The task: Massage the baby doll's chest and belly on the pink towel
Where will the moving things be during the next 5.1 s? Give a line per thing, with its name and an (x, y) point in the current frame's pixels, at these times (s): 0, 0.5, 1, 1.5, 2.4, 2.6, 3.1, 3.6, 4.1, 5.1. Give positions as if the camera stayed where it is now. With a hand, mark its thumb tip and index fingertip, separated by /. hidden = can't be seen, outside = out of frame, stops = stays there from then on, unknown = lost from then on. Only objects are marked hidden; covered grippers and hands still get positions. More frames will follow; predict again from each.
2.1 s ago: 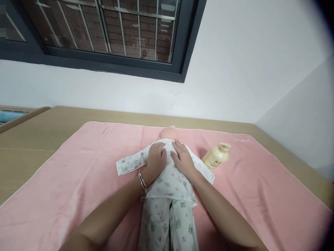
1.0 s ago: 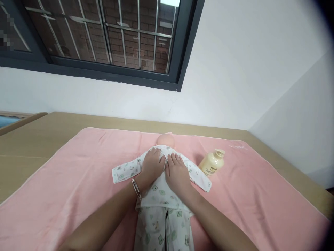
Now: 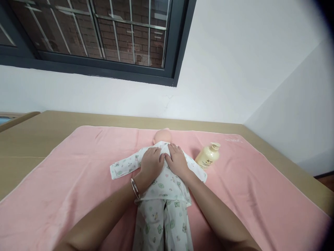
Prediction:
left hand: (162, 153)/(162, 152) (159, 154)/(160, 149) (160, 153)/(160, 150) (159, 154)/(159, 148) (160, 154)/(161, 153) (160, 155)/(160, 157) (159, 155)/(158, 146) (160, 154)/(159, 146) (159, 154)/(162, 151) (158, 155)/(159, 149)
right hand: (166, 153)/(168, 144) (165, 153)/(162, 145) (165, 154)/(166, 146) (167, 154)/(166, 146) (166, 156)/(164, 149) (167, 153)/(168, 144) (166, 161)/(162, 152) (167, 156)/(166, 146) (167, 152)/(166, 146) (168, 153)/(167, 145)

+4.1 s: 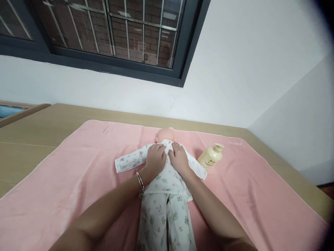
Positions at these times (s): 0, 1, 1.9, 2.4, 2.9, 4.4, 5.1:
left hand: (163, 151)/(167, 148) (163, 152)/(164, 146) (161, 150)/(162, 143) (161, 149)/(162, 143) (161, 149)/(163, 145) (193, 133)/(203, 139) (166, 138)/(181, 141)
right hand: (171, 150)/(170, 144) (172, 151)/(172, 143) (167, 158)/(168, 144) (165, 161)/(161, 150) (165, 159)/(162, 149) (215, 142)/(213, 151) (190, 148)/(190, 134)

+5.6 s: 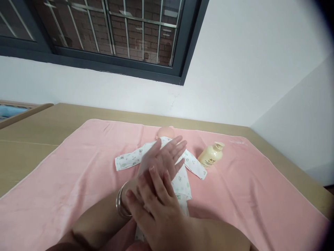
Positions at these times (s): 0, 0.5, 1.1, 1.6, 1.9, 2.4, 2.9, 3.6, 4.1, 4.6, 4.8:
left hand: (160, 135)/(183, 136) (178, 161)/(193, 152) unknown
right hand: outside/(126, 193) (170, 193)/(177, 152) (146, 238)/(152, 178) (177, 204)/(178, 167) (153, 183)/(149, 156) (162, 155)/(157, 144) (163, 160)/(162, 149) (163, 156)/(161, 145) (169, 149)/(169, 141) (168, 152)/(170, 141) (167, 154)/(169, 145)

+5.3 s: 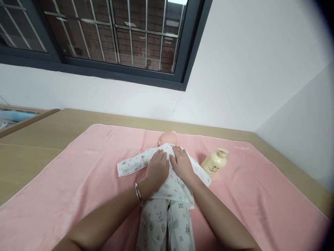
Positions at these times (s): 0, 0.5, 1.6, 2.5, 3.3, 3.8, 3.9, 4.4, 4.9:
left hand: (167, 161)/(168, 154) (163, 153)/(164, 149) (165, 158)/(166, 150) stops
right hand: (172, 155)/(172, 147) (169, 163)/(168, 155) (170, 157)/(170, 147) (170, 162)/(168, 156) (171, 159)/(171, 152) (170, 159)/(171, 151) (170, 159)/(171, 151) (171, 159)/(170, 150) (170, 163)/(168, 155)

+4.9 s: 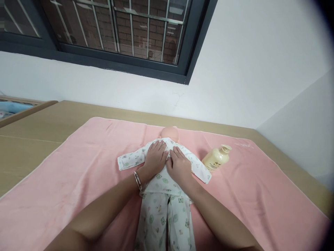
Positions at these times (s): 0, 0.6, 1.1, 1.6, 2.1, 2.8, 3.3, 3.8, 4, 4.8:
left hand: (166, 151)/(168, 145) (167, 154)/(170, 153) (164, 151)/(168, 145) (166, 152)/(167, 143) (168, 157)/(170, 151) (165, 152)/(167, 145) (167, 154)/(171, 149) (166, 154)/(168, 146) (166, 154)/(168, 146) (165, 153)/(166, 142)

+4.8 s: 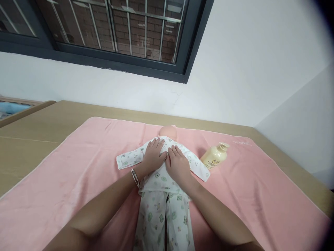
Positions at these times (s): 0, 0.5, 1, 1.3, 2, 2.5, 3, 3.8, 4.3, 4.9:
left hand: (164, 152)/(164, 141) (167, 155)/(170, 149) (166, 152)/(165, 142) (166, 152)/(165, 142) (165, 156)/(168, 150) (162, 150)/(162, 140) (165, 152)/(163, 143) (165, 153)/(166, 147) (164, 150)/(167, 143) (165, 152)/(168, 150)
right hand: (168, 156)/(168, 148) (171, 150)/(173, 140) (170, 154)/(171, 147) (169, 155)/(170, 149) (171, 153)/(172, 144) (169, 157)/(167, 150) (170, 154)/(171, 143) (171, 153)/(172, 142) (169, 158)/(168, 150) (171, 154)/(170, 145)

